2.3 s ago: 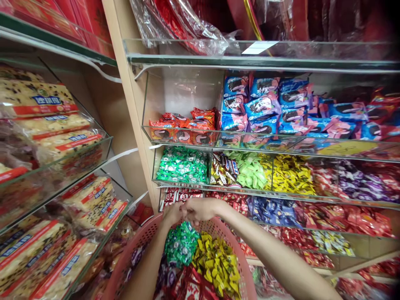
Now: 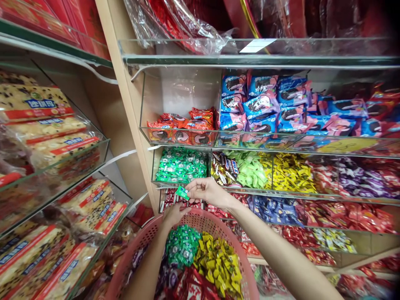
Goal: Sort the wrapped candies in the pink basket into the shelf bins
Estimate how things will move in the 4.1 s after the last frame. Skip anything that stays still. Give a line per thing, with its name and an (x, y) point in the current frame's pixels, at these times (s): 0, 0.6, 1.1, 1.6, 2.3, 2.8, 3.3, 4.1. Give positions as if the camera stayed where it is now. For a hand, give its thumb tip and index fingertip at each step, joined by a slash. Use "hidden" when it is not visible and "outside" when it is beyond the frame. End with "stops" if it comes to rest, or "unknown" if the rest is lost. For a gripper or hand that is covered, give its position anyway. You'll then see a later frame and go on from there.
green wrapped candy: hidden hidden hidden hidden (185, 168) (183, 224) hidden hidden
right hand: (186, 194)/(186, 191) (198, 235)/(191, 236) (186, 205)/(181, 207) (183, 166)/(181, 167) (184, 160)/(185, 161) (185, 219)/(186, 220) (193, 226)/(188, 218) (189, 168)/(190, 168)

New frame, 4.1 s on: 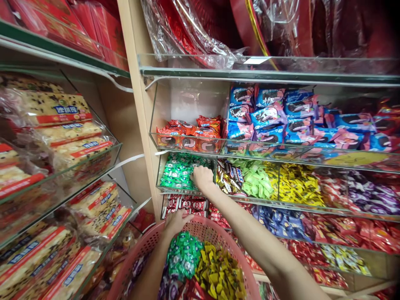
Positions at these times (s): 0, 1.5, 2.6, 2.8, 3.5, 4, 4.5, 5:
pink plastic basket of candies: (184, 268) (184, 276) (183, 269) (184, 266) (185, 269) (185, 269) (183, 272) (183, 274)
green wrapped candy: hidden hidden hidden hidden hidden (190, 175) (191, 174) (191, 236)
right hand: (194, 174)/(195, 174) (193, 208)/(193, 206) (194, 173)/(192, 174) (195, 172)/(189, 171) (189, 175)/(188, 172) (188, 176)/(186, 172) (189, 178)/(188, 172) (193, 243)/(187, 232)

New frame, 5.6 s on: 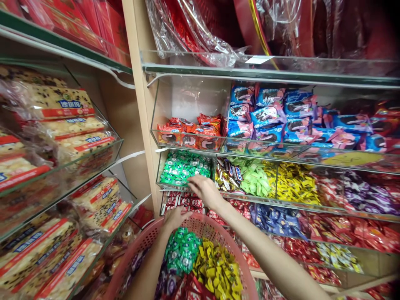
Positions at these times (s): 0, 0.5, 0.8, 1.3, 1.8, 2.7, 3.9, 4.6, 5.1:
green wrapped candy: hidden hidden hidden (189, 177) (189, 176) (185, 193) hidden hidden hidden
right hand: (190, 185)/(186, 184) (195, 176)/(191, 175) (188, 179)/(186, 176) (187, 170)/(187, 172) (191, 169)/(191, 171) (191, 192)/(191, 192) (184, 223)/(185, 228) (179, 175)/(179, 172) (185, 174)/(186, 176)

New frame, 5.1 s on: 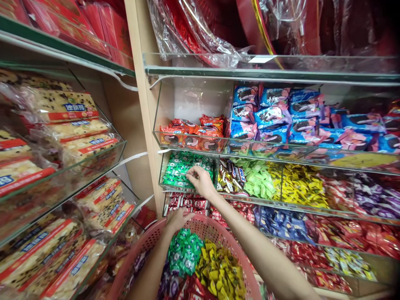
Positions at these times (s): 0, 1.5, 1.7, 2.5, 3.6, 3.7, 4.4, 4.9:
green wrapped candy: hidden hidden hidden hidden (189, 179) (189, 183) (193, 232) hidden
right hand: (187, 175)/(188, 177) (204, 236)/(200, 238) (195, 232)/(191, 229) (193, 177)/(190, 176) (193, 178)/(193, 174) (195, 181)/(194, 178) (195, 231)/(197, 230) (190, 190)/(188, 193)

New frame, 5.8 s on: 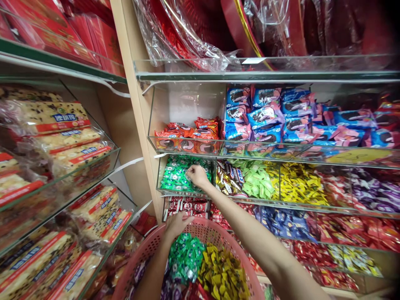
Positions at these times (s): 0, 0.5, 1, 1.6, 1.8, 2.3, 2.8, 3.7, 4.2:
pink plastic basket of candies: (187, 268) (188, 269) (187, 273) (186, 276) (187, 277) (187, 277) (186, 273) (187, 270) (187, 275)
green wrapped candy: hidden (191, 188) (191, 213) (193, 223) (194, 226) hidden hidden hidden hidden
green wrapped candy: hidden hidden hidden hidden hidden hidden hidden (185, 181) (190, 207)
right hand: (188, 173)/(187, 174) (195, 195)/(189, 190) (198, 216)/(193, 213) (204, 233)/(197, 230) (205, 235)/(199, 234) (201, 242)/(194, 243) (188, 192)/(183, 192) (186, 179)/(190, 181) (196, 206)/(195, 206)

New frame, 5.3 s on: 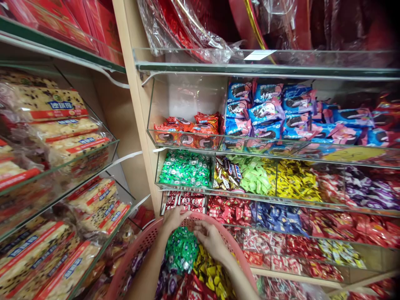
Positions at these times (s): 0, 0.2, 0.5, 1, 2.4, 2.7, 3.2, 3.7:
pink plastic basket of candies: (182, 265) (182, 264) (182, 265) (183, 257) (183, 263) (183, 265) (182, 263) (183, 261)
green wrapped candy: hidden hidden hidden hidden (185, 188) (187, 211) hidden hidden
right hand: (194, 230)/(191, 226) (194, 232)/(192, 228) (189, 214)/(185, 213) (173, 175)/(171, 175) (190, 190)/(193, 191) (192, 210)/(194, 213) (192, 234)/(194, 235) (185, 178)/(182, 179)

